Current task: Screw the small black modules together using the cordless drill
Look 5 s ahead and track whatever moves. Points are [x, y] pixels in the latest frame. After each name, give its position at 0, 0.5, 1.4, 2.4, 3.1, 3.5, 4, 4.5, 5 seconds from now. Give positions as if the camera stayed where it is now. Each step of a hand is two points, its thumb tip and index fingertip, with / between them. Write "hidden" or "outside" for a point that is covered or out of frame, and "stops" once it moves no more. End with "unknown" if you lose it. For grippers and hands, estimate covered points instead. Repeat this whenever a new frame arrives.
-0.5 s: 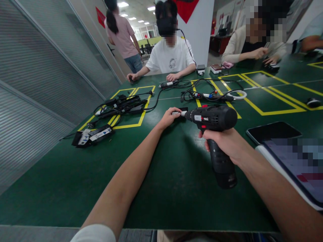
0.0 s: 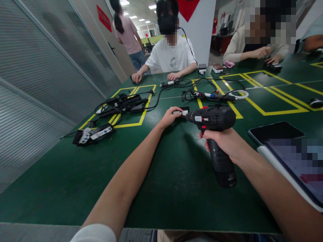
right hand: [202, 136]/[201, 135] [201, 138]/[201, 138] [200, 139]/[202, 140] [199, 139]/[201, 141] [199, 139]/[200, 139] [199, 138]/[201, 140] [199, 138]/[200, 138] [199, 140]/[200, 143] [200, 139]/[202, 142]

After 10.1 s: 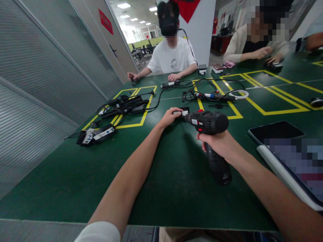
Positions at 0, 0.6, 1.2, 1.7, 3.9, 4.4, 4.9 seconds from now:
black cordless drill: [211, 132] [211, 132] [211, 132] [211, 132] [193, 165] stops
left hand: [181, 114]/[183, 111] [181, 115]/[183, 111] [181, 115]/[183, 111] [181, 114]/[182, 111] [181, 119]/[183, 112] [185, 115]/[184, 107] [184, 119]/[185, 110]

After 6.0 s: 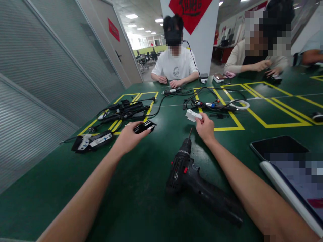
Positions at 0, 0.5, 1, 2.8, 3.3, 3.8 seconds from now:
small black module: [144, 128] [114, 150] [66, 185] [66, 185] [66, 185] hidden
white plastic strip: [194, 116] [192, 118] [183, 121] hidden hidden [45, 190]
right hand: [198, 118]/[198, 115] [196, 120]/[195, 116] [188, 125]/[186, 121] [194, 122]/[191, 120] [194, 122]/[191, 120] [183, 128]/[175, 121]

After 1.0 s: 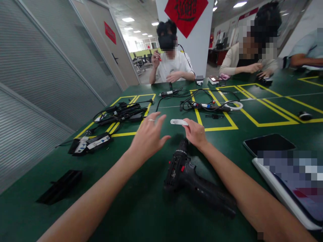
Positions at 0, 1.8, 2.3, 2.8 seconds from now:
white plastic strip: [180, 122] hidden hidden [46, 191]
right hand: [185, 126]/[183, 122] [191, 123]/[188, 121] [191, 123]/[188, 121] [180, 128]/[173, 122]

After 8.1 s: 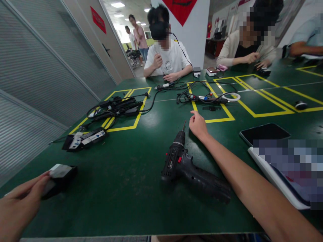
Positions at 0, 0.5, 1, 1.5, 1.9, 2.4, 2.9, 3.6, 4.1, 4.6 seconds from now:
black cordless drill: [187, 169] [187, 169] [187, 169] [187, 169] [187, 169] [179, 165] [208, 143] [169, 136] [129, 138] [134, 136]
small black module: [59, 183] [59, 183] [130, 141] [168, 119] [174, 117] [174, 117] [175, 117] [172, 117] [169, 118] [174, 116]
white plastic strip: [57, 175] [57, 175] [130, 139] [169, 120] [175, 118] [176, 118] [176, 118] [172, 119] [167, 120] [173, 118]
right hand: [193, 118]/[190, 112] [193, 118]/[190, 112] [193, 118]/[190, 112] [192, 120]/[191, 113] [184, 166]/[180, 145] [185, 172]/[182, 140] [196, 141]/[197, 125] [178, 151]/[187, 114] [172, 120]/[166, 105] [172, 118]/[175, 110]

